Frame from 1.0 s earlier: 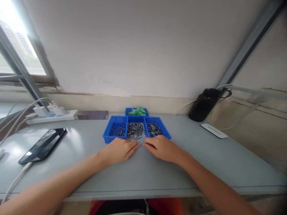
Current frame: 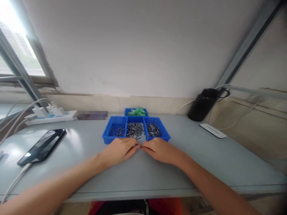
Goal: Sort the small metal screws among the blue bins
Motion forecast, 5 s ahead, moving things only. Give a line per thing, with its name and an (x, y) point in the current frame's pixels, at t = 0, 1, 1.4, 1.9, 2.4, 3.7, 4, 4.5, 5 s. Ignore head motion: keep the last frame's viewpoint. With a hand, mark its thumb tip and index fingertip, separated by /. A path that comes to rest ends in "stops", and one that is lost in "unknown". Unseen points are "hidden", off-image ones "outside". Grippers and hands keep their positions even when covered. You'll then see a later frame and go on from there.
left hand: (138, 147)/(136, 148) (136, 146)/(133, 148) (134, 145)/(131, 147) (136, 148)/(136, 142) (134, 149)/(134, 144) (134, 147)/(135, 138) (134, 147)/(132, 147) (137, 151)/(135, 150) (137, 150)/(133, 151)
right hand: (144, 147)/(145, 153) (145, 144)/(149, 150) (151, 145)/(143, 145) (154, 139)/(147, 142) (155, 134)/(146, 131) (143, 149)/(139, 144) (143, 151)/(141, 150) (143, 150)/(144, 152) (143, 150)/(146, 153)

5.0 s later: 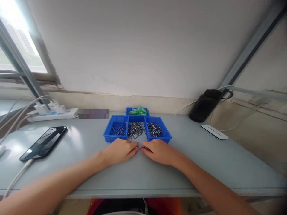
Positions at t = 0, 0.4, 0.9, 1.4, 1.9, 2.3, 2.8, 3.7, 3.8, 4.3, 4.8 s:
left hand: (138, 149)/(134, 150) (138, 148)/(134, 148) (139, 149)/(135, 149) (141, 153)/(140, 151) (139, 151)/(134, 151) (136, 150)/(133, 151) (138, 149)/(131, 151) (138, 150)/(132, 152) (139, 150)/(132, 151) (135, 150)/(132, 150) (135, 150)/(131, 153)

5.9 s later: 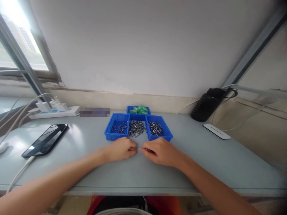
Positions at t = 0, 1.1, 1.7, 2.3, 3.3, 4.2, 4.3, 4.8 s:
small metal screw: (140, 149) (139, 149) (140, 148) (141, 147) (140, 155) (139, 152) stops
right hand: (143, 149)/(150, 154) (143, 149)/(148, 153) (144, 148)/(149, 153) (145, 146)/(150, 152) (145, 157)/(150, 161) (144, 153)/(147, 157) (143, 152)/(146, 156) (141, 155)/(146, 160)

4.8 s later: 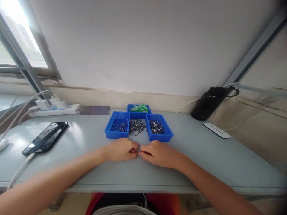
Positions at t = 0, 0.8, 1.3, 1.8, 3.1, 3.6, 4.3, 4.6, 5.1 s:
small metal screw: (138, 151) (139, 150) (139, 149) (139, 152) (141, 146) (142, 145) (142, 143) stops
left hand: (135, 153)/(130, 155) (136, 152)/(130, 155) (136, 152)/(129, 155) (135, 153)/(130, 156) (138, 149)/(134, 153) (139, 144)/(138, 146) (138, 147)/(135, 148) (140, 144)/(137, 146) (138, 144)/(137, 145)
right hand: (141, 153)/(146, 158) (142, 151)/(147, 154) (142, 149)/(147, 153) (142, 153)/(148, 158) (144, 145)/(150, 150) (145, 146)/(147, 151) (147, 141)/(144, 143) (149, 144)/(147, 146) (149, 141)/(150, 145)

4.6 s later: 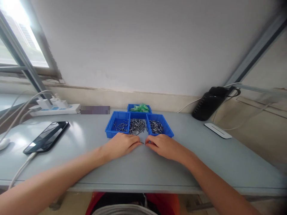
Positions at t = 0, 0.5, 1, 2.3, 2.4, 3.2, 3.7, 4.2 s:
left hand: (140, 144)/(137, 146) (139, 143)/(137, 145) (137, 142)/(134, 144) (134, 143)/(132, 142) (134, 143)/(132, 142) (134, 143)/(134, 139) (135, 143)/(133, 143) (136, 146)/(134, 146)
right hand: (149, 143)/(148, 146) (149, 141)/(150, 144) (155, 145)/(147, 147) (138, 142)/(137, 137) (138, 142)/(138, 139) (142, 142)/(143, 143) (143, 143)/(143, 136) (144, 142)/(145, 132)

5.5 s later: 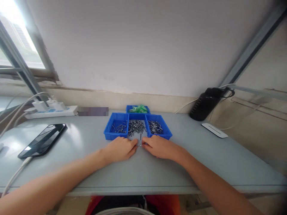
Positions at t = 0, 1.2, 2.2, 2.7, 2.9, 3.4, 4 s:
left hand: (136, 147)/(134, 146) (136, 149)/(133, 149) (135, 148)/(131, 150) (132, 148)/(130, 151) (132, 148)/(129, 152) (134, 148)/(129, 153) (136, 154)/(133, 153)
right hand: (144, 144)/(146, 148) (142, 148)/(148, 153) (142, 148)/(148, 153) (145, 149)/(152, 154) (145, 148)/(152, 153) (144, 148)/(150, 154) (145, 145)/(150, 152)

